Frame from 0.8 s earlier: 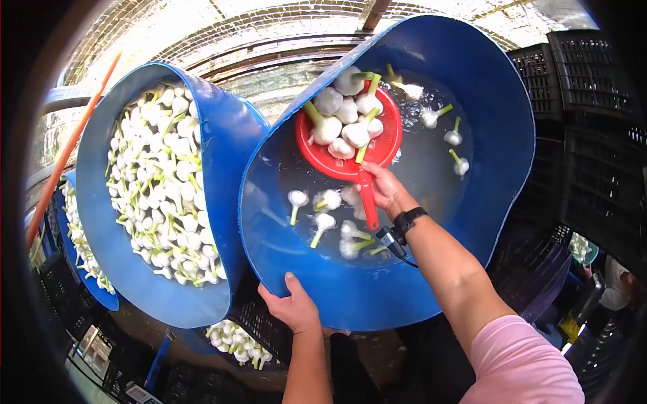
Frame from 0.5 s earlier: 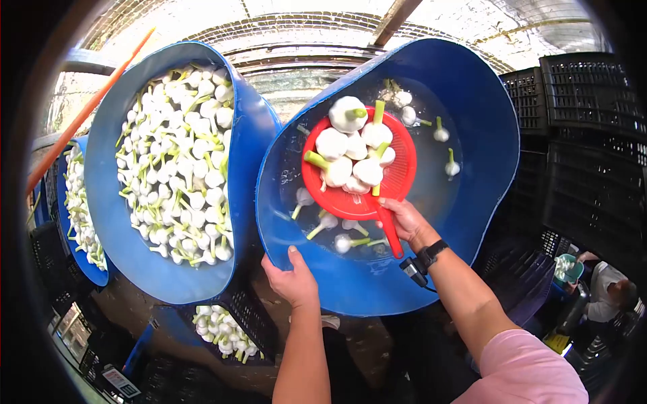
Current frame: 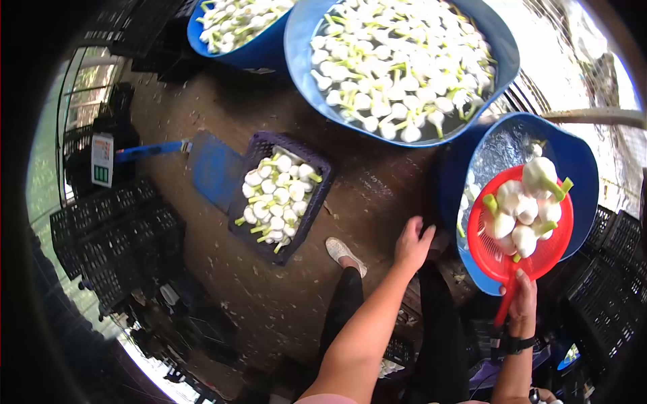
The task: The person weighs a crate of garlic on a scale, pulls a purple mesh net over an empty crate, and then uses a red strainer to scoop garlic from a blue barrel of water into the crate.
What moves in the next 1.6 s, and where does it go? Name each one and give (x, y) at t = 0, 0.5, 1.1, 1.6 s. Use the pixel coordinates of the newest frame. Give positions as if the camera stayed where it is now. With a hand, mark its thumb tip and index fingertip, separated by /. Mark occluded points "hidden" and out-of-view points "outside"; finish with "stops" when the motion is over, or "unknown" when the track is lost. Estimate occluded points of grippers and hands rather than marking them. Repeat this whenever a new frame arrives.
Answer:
red plastic strainer: (520, 228) (294, 233) (364, 159) (292, 67)
scoopful of garlic bulbs: (526, 207) (279, 214) hidden hidden
left hand: (431, 227)/(419, 218) (323, 338)/(314, 330) (300, 325)/(295, 319) (265, 218)/(259, 215)
right hand: (521, 270)/(517, 259) (310, 271)/(311, 259) (373, 205)/(373, 203) (299, 196)/(297, 193)

